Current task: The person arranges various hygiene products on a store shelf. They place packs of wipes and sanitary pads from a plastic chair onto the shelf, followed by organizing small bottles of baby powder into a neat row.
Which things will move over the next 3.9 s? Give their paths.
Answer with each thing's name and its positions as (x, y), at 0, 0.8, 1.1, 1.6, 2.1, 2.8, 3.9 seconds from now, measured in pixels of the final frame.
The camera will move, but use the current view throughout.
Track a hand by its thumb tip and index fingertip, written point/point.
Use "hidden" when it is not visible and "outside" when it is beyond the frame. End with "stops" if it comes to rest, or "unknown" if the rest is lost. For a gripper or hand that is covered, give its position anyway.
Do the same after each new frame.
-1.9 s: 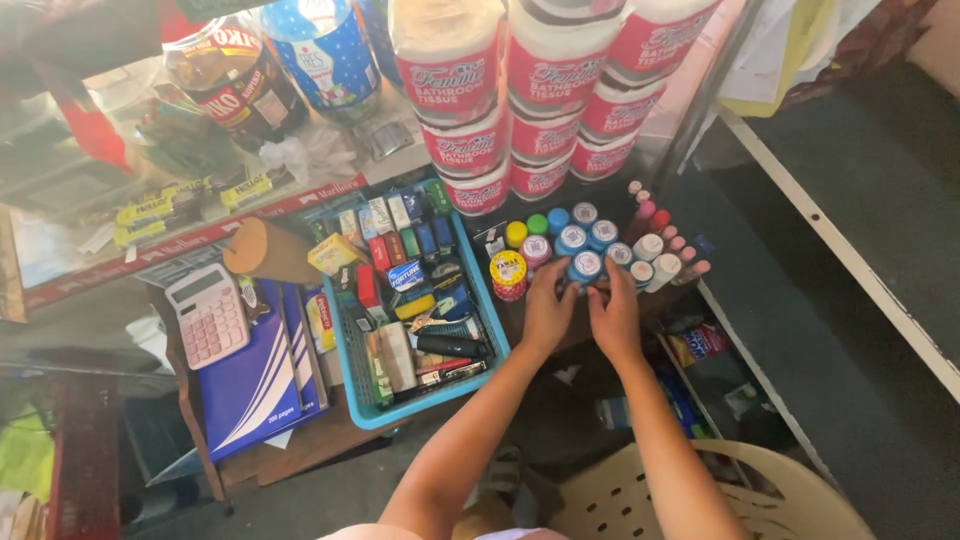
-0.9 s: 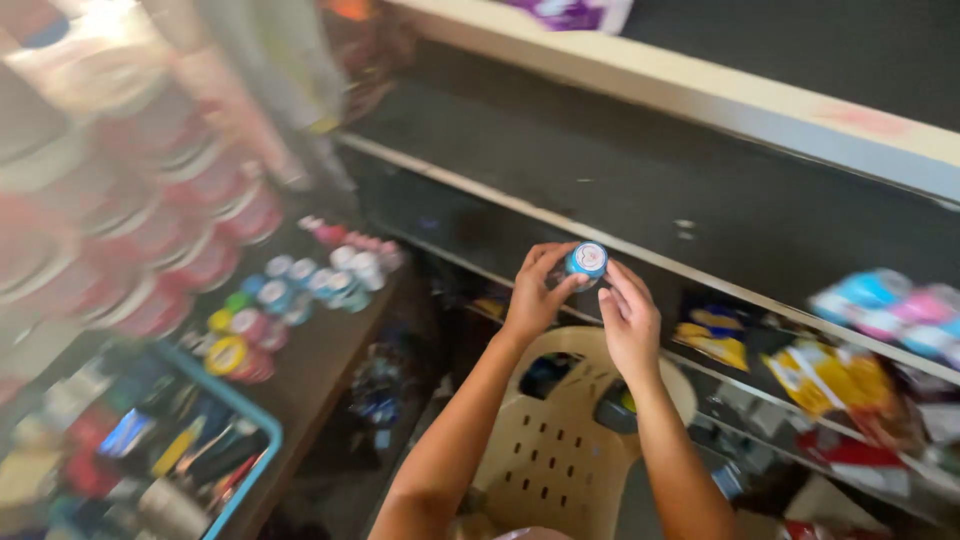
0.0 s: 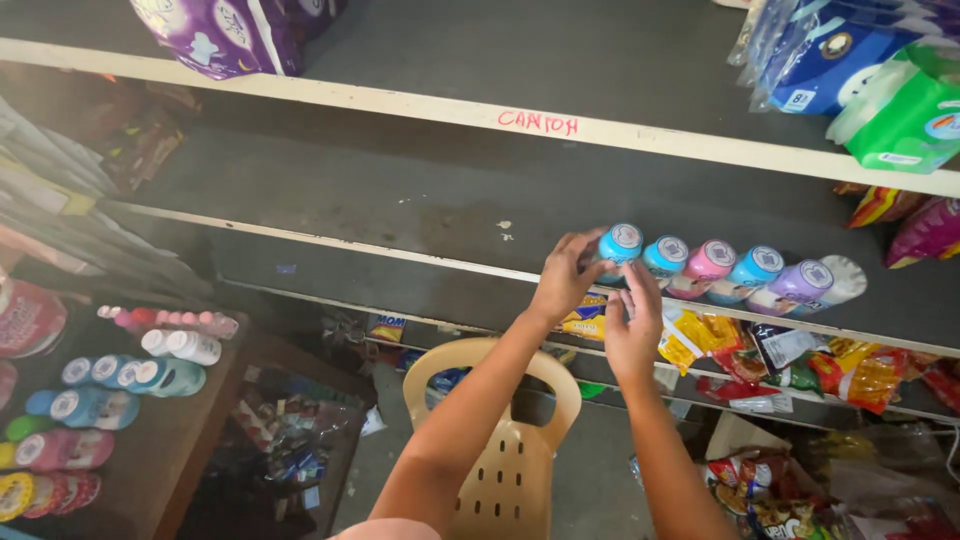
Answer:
teal powder bottle with white top: (168, 376) (168, 376) (168, 376) (206, 392) (246, 373) (545, 232) (588, 242)
left hand: (612, 267)/(605, 230) (408, 307)/(401, 283) (247, 373)/(231, 354) (198, 413)/(172, 401) (235, 389)/(211, 375) (542, 242)/(535, 214) (576, 266)/(573, 234)
right hand: (612, 295)/(627, 260) (418, 301)/(413, 279) (260, 363)/(250, 343) (223, 397)/(195, 372) (261, 372)/(250, 350) (556, 261)/(572, 222) (592, 288)/(599, 267)

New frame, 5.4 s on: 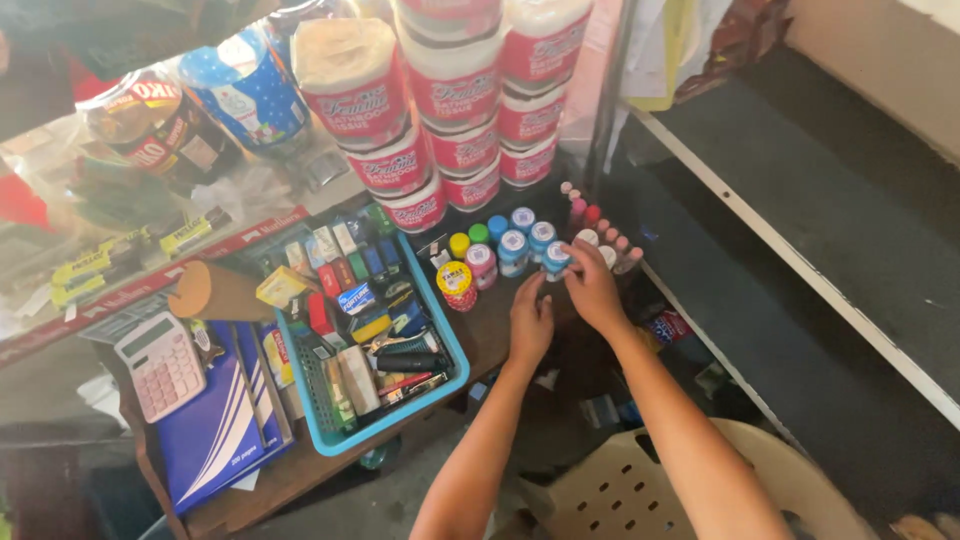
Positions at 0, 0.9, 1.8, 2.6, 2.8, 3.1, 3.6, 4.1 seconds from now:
pink baby powder bottle: (482, 266) (504, 272) outside outside outside outside outside outside
small blue baby powder bottle: (557, 260) (574, 246) stops
left hand: (546, 298)/(542, 273) (520, 307)/(493, 274) outside outside outside outside outside outside
right hand: (567, 271)/(564, 246) (507, 286)/(509, 255) outside outside outside outside outside outside

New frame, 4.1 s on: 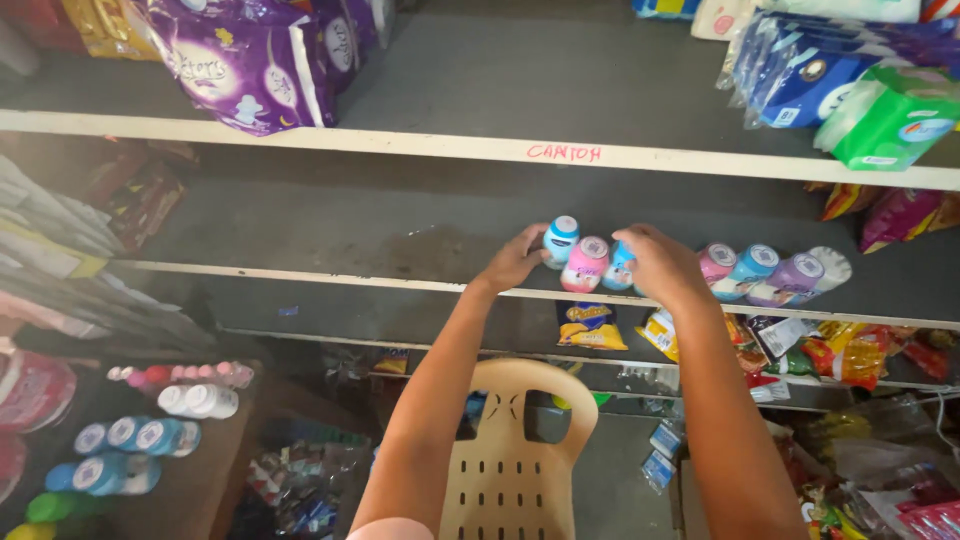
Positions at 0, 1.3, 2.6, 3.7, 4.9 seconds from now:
large blue baby powder bottle: (621, 264) hidden (646, 267) stops
teal powder bottle with white top: (559, 241) hidden (531, 250) (534, 249) hidden
large blue baby powder bottle: (115, 474) (115, 474) (555, 280) (561, 267) (561, 267)
left hand: (551, 254)/(556, 230) (192, 495)/(163, 491) (553, 303)/(538, 269) (536, 269)/(522, 237) (250, 470)/(221, 465)
right hand: (634, 261)/(618, 233) (196, 481)/(172, 471) (560, 305)/(580, 273) (585, 311)/(593, 282) (254, 463)/(237, 450)

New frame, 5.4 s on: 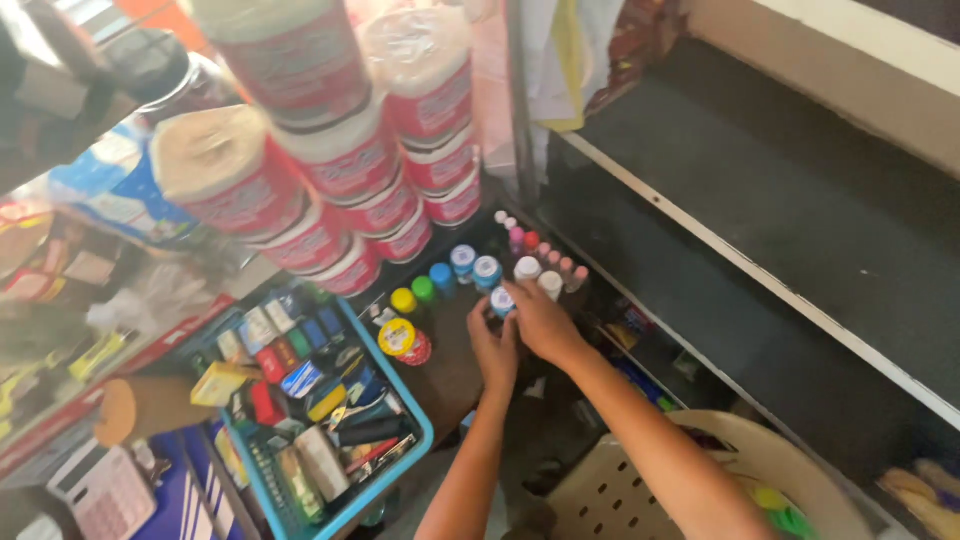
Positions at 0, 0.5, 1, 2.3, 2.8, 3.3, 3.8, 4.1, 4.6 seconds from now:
small blue baby powder bottle: (502, 303) (616, 291) (896, 320) (923, 344) stops
small blue baby powder bottle: (486, 273) (486, 273) (486, 273) (486, 273) (486, 273) (486, 284) (566, 259) (771, 272) (858, 300)
left hand: (514, 313)/(488, 296) (621, 304)/(603, 278) (898, 330)/(906, 292) (693, 326)/(691, 299) (486, 297)/(458, 277) (480, 303)/(469, 281) (559, 275)/(544, 251) (759, 287)/(764, 252) (853, 312)/(864, 273)
right hand: (516, 310)/(504, 279) (629, 304)/(635, 273) (893, 357)/(929, 328) (704, 363)/(700, 345) (507, 297)/(500, 281) (499, 296)/(499, 272) (580, 274)/(586, 260) (761, 299)/(792, 276) (831, 336)/(881, 310)

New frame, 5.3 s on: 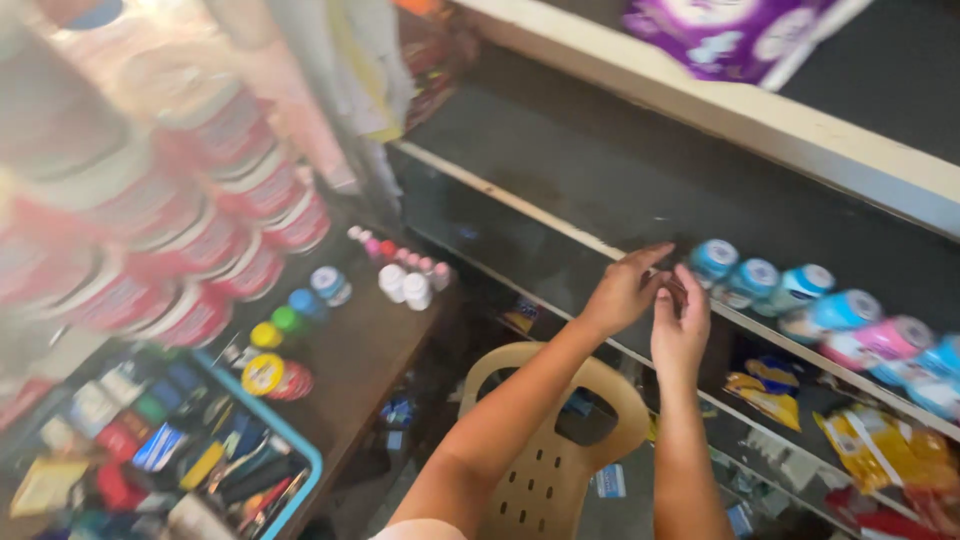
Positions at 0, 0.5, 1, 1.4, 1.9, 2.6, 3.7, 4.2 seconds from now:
small blue baby powder bottle: (330, 285) (330, 285) (331, 304) (334, 299) (360, 261) (668, 237) hidden hidden
left hand: (666, 275)/(669, 240) (410, 287)/(386, 263) (337, 342)/(309, 315) (357, 339)/(310, 310) (369, 301)/(334, 280) (663, 248)/(666, 216) (521, 276)/(525, 257) (336, 344)/(324, 325)
right hand: (661, 288)/(679, 265) (414, 277)/(413, 264) (328, 309)/(317, 292) (338, 301)/(346, 281) (368, 276)/(371, 248) (657, 277)/(689, 240) (536, 266)/(534, 244) (341, 314)/(333, 296)

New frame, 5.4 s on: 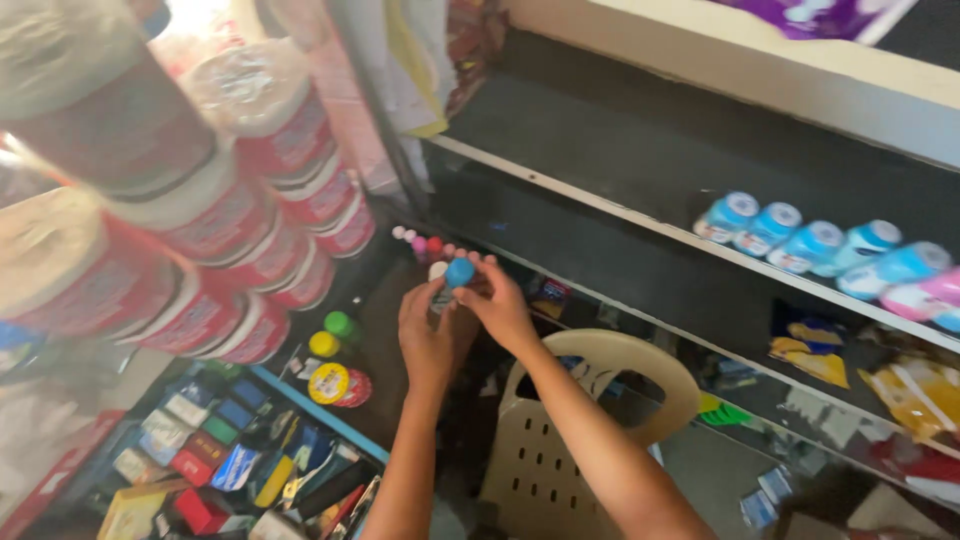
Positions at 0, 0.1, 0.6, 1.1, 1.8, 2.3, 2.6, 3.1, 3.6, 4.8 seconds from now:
slim bottle with blue cap: (456, 279) (496, 261) (678, 193) (687, 198) (723, 192) stops
slim bottle with green cap: (342, 327) (342, 327) (342, 327) (342, 327) (342, 327) (342, 327) (358, 363) (420, 321) (649, 160) (653, 147)
left hand: (451, 305)/(438, 281) (486, 284)/(479, 258) (670, 208)/(674, 177) (680, 218)/(675, 191) (555, 288)/(549, 268) (416, 380)/(373, 371) (404, 384)/(359, 378) (427, 344)/(396, 325) (649, 172)/(642, 143) (647, 159)/(639, 127)
right hand: (457, 294)/(464, 270) (497, 275)/(505, 251) (675, 231)/(692, 191) (681, 238)/(701, 204) (559, 284)/(550, 256) (398, 365)/(381, 343) (369, 360)/(353, 342) (434, 329)/(424, 295) (661, 182)/(665, 146) (677, 158)/(669, 137)

